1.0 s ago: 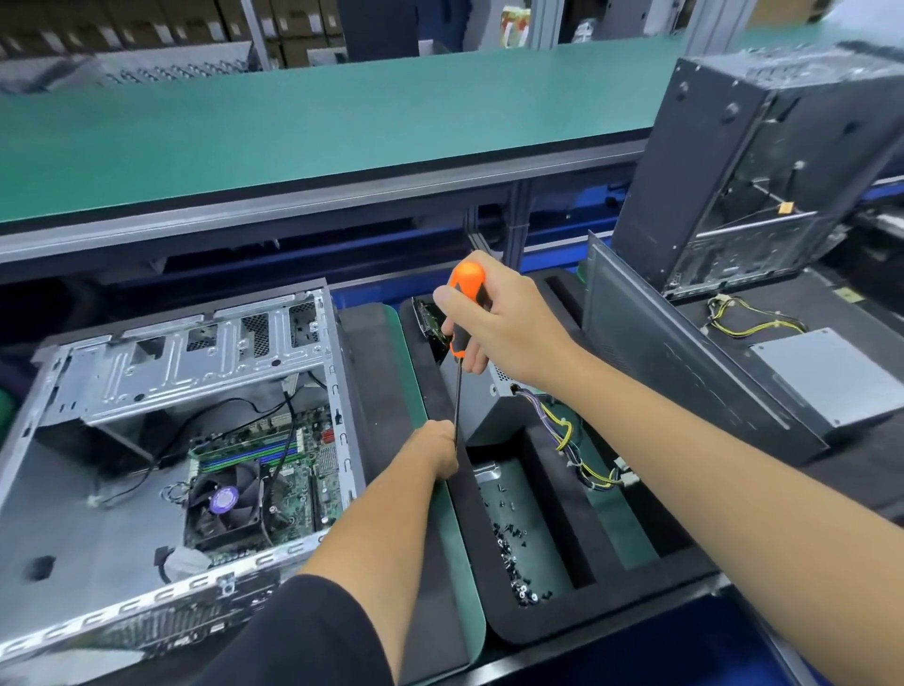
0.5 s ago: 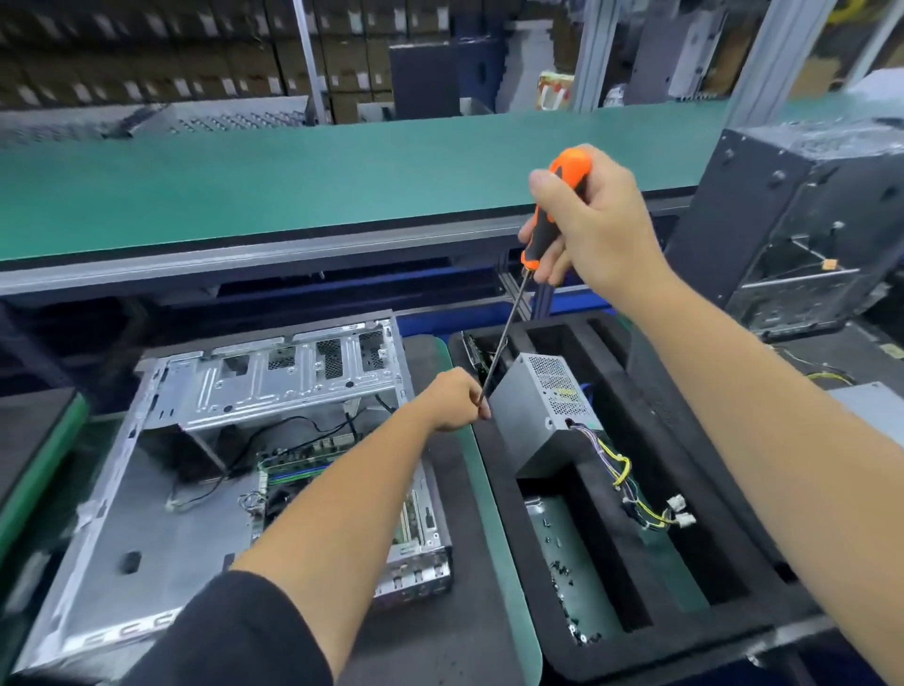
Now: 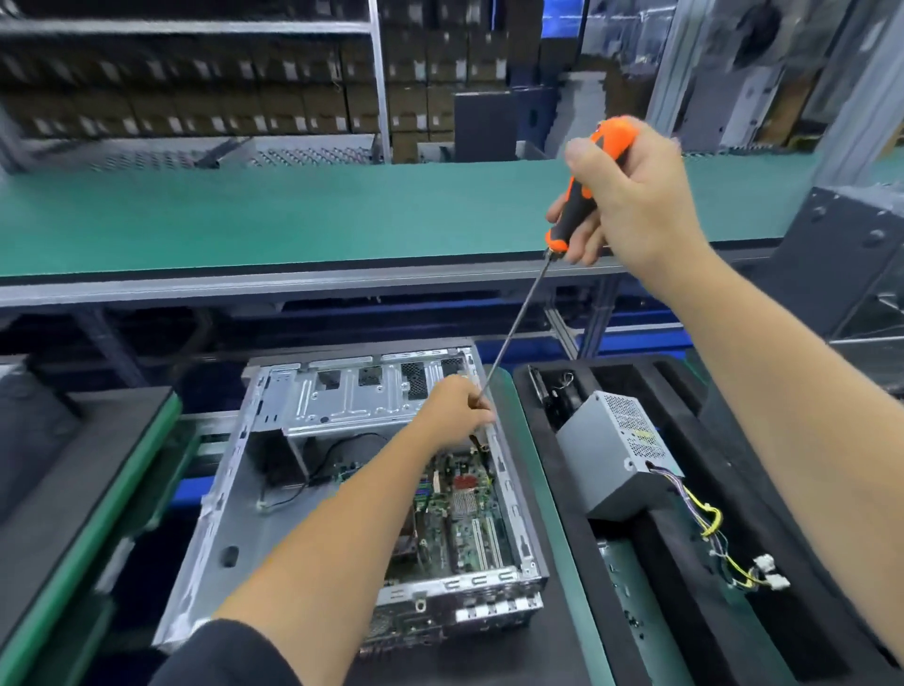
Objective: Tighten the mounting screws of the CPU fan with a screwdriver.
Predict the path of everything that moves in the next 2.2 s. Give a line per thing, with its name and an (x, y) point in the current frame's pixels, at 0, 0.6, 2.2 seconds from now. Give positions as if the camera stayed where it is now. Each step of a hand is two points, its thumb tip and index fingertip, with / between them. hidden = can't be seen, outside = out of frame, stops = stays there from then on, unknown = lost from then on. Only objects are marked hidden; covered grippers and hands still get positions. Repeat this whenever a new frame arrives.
orange and black screwdriver: (558, 242) (429, 296) (483, 421)
left hand: (487, 413)/(487, 419) (417, 466)/(411, 472) (500, 565)/(528, 558)
right hand: (571, 143)/(585, 166) (419, 213)/(437, 234) (449, 364)/(467, 368)

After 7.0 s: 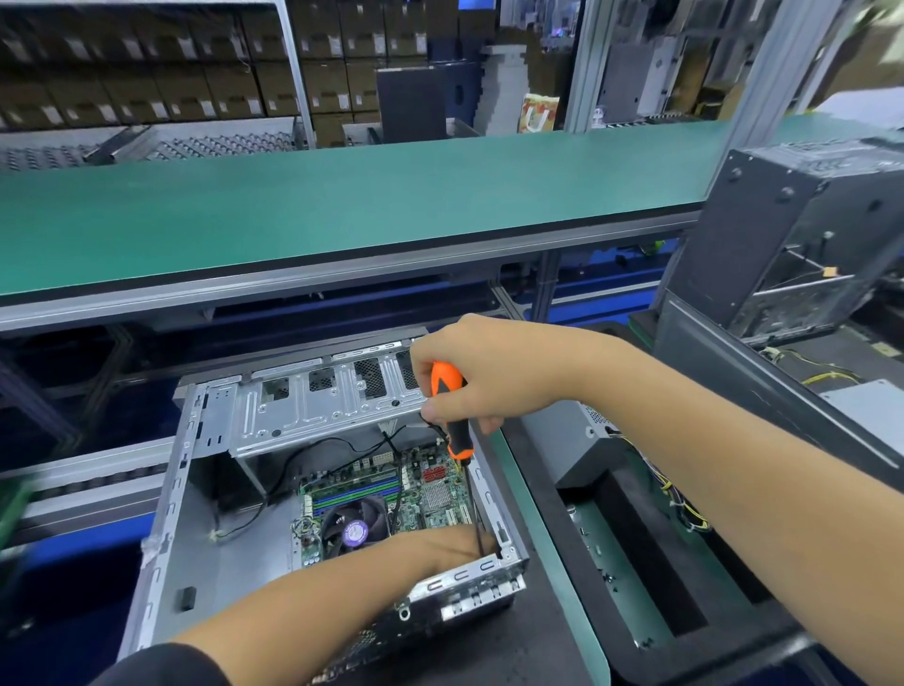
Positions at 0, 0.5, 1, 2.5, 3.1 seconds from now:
orange and black screwdriver: (460, 447) (468, 411) (486, 307) (489, 363) (470, 411)
right hand: (419, 408)/(432, 393) (428, 361)/(442, 333) (462, 216)/(488, 241) (474, 365)/(493, 373) (480, 428)/(481, 423)

